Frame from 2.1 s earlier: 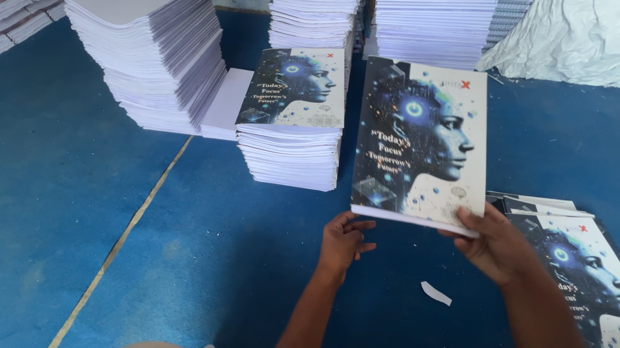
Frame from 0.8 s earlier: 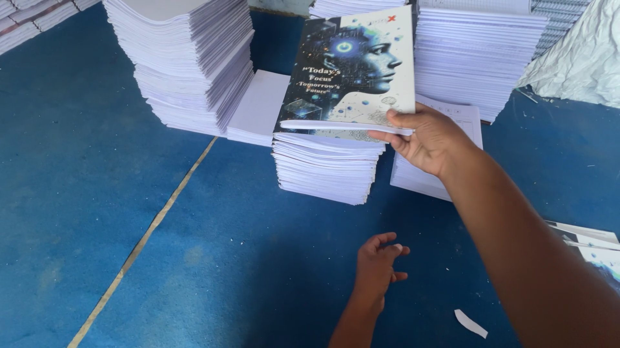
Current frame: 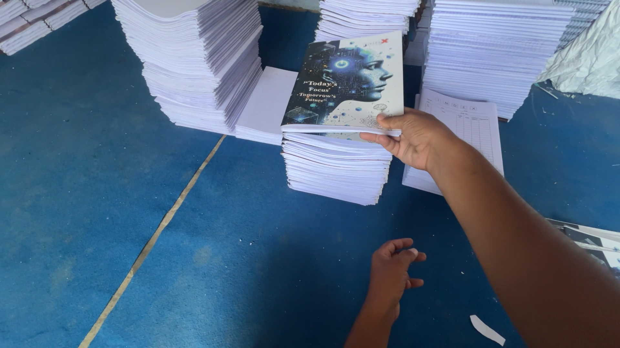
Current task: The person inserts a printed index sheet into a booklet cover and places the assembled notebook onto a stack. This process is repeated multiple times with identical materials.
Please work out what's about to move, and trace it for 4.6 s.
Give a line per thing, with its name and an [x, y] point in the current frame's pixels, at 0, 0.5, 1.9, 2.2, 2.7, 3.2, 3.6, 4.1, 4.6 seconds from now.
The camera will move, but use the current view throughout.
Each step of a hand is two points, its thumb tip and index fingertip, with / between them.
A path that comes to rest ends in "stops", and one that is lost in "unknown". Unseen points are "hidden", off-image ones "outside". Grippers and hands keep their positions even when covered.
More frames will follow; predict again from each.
folded booklet cover with blue face print: [608, 258] [608, 258] [608, 258] [608, 258] [608, 258] [608, 258] [608, 258] [608, 258] outside
left hand: [412, 252]/[409, 243] [414, 252]/[410, 245] [407, 274]/[412, 247] [401, 270]/[409, 245] [394, 268]/[409, 246] [405, 267]/[400, 251] [392, 265]/[390, 255] [379, 265]/[378, 254] [379, 264]/[373, 249]
right hand: [378, 115]/[372, 116] [374, 123]/[374, 121] [395, 126]/[423, 117] [416, 177]/[433, 163] [419, 239]/[434, 225] [444, 272]/[462, 255] [484, 275]/[505, 267] [488, 278]/[501, 275] [513, 292]/[583, 300]

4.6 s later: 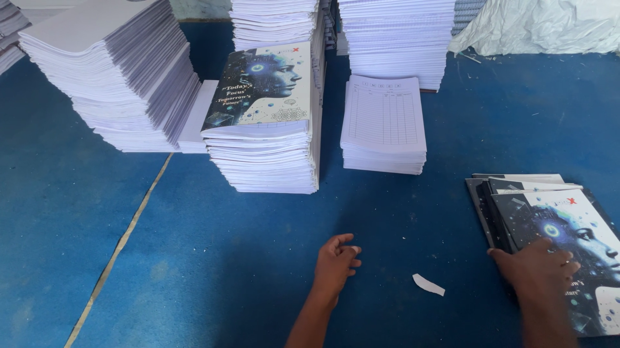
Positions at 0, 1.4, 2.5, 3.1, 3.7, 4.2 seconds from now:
folded booklet cover with blue face print: [562, 253] [517, 249] [433, 244] [429, 244] [416, 243] [416, 243]
left hand: [356, 248]/[350, 236] [361, 250]/[356, 238] [384, 250]/[399, 260] [392, 271]/[395, 268] [385, 282]/[370, 259] [384, 282]/[367, 258]
right hand: [490, 249]/[553, 243] [462, 243]/[474, 243] [390, 249]/[398, 249] [392, 244]/[395, 246] [458, 246]/[461, 238] [458, 252]/[470, 261]

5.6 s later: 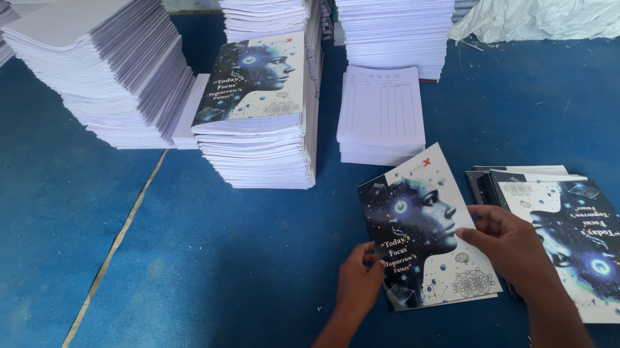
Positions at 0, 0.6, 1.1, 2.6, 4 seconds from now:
folded booklet cover with blue face print: [422, 232] [405, 241] [405, 243] [376, 247] [367, 259]
left hand: [382, 263]/[372, 244] [375, 240]/[368, 233] [361, 222]/[368, 224] [313, 226]/[310, 206] [297, 270]/[279, 246]
right hand: [459, 233]/[467, 216] [423, 221]/[409, 220] [385, 243]/[403, 224] [379, 282]/[405, 234] [394, 299]/[402, 244]

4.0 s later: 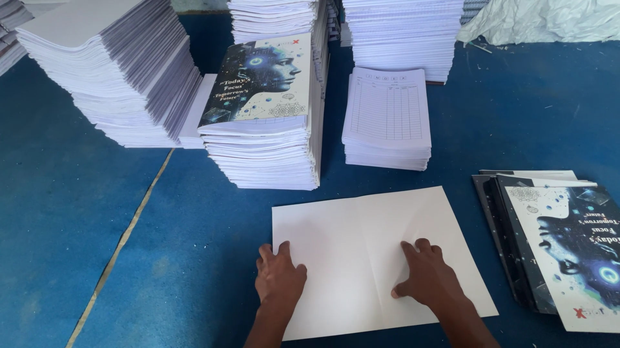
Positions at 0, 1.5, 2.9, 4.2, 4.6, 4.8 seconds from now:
folded booklet cover with blue face print: [370, 261] [362, 260] [360, 274] [356, 271] stops
left hand: [300, 270]/[282, 246] [340, 203]/[338, 193] [335, 139]/[334, 144] [358, 128]/[340, 121] [356, 135]/[349, 123] [356, 138]/[348, 128]
right hand: [396, 301]/[406, 246] [393, 300]/[396, 249] [402, 300]/[396, 264] [398, 298]/[391, 265] stops

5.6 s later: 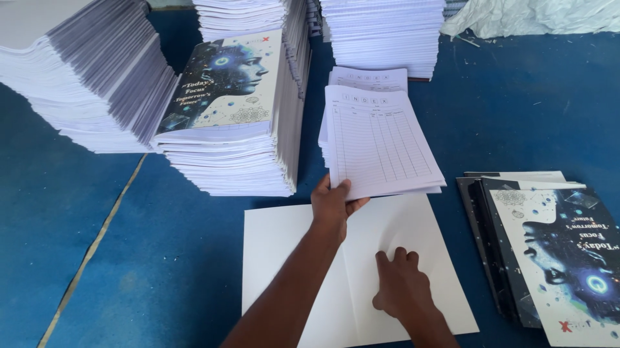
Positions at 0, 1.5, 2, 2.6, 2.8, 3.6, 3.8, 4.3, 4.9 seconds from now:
folded booklet cover with blue face print: [351, 271] [323, 260] [323, 260] [323, 260] [323, 260] [334, 261] stops
bundle of printed index sheets: [380, 141] [388, 216] [395, 237] [409, 243] stops
left hand: [346, 179]/[348, 173] [351, 267]/[349, 256] [360, 286]/[354, 272] [372, 290]/[367, 282] [368, 288]/[363, 286] [275, 260]/[252, 256] [277, 265]/[261, 261] [271, 257]/[262, 247] [281, 252]/[270, 242]
right hand: [385, 302]/[385, 259] [446, 206]/[424, 224] [419, 223]/[419, 243] [425, 241]/[431, 236] [429, 241]/[436, 238] [432, 241]/[435, 235] [432, 241]/[435, 236] stops

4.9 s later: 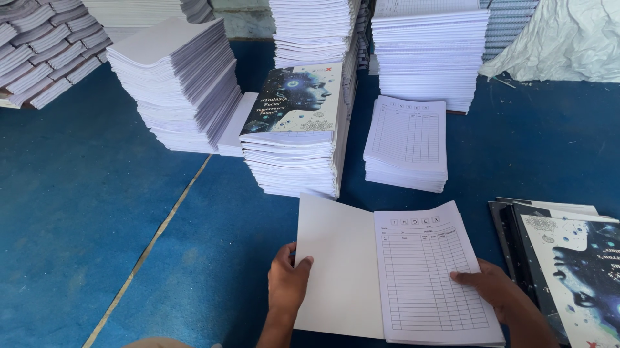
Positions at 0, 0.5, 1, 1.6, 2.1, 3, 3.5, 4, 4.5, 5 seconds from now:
folded booklet cover with blue face print: [358, 271] [358, 266] [373, 252] [358, 261] [363, 256] [396, 262] [405, 269] [408, 272] [406, 275] [406, 278]
bundle of printed index sheets: [435, 273] [431, 273] [427, 272] [416, 272] [410, 273] [442, 272] hidden hidden hidden hidden
left hand: [308, 259]/[298, 249] [338, 254]/[344, 252] [395, 251]/[374, 248] [347, 252]/[355, 267] [350, 248]/[362, 260] [364, 260]/[365, 260] [355, 281]/[364, 262] [359, 286]/[368, 265] [361, 290]/[369, 268] [359, 289]/[349, 263]
right hand: [453, 275]/[456, 270] [450, 274]/[453, 271] [444, 273]/[449, 273] [436, 274]/[441, 275] [428, 277]/[430, 275] [426, 278]/[429, 277] [449, 249]/[440, 257] [457, 250]/[448, 274] [434, 281]/[448, 286] [435, 285]/[448, 291]

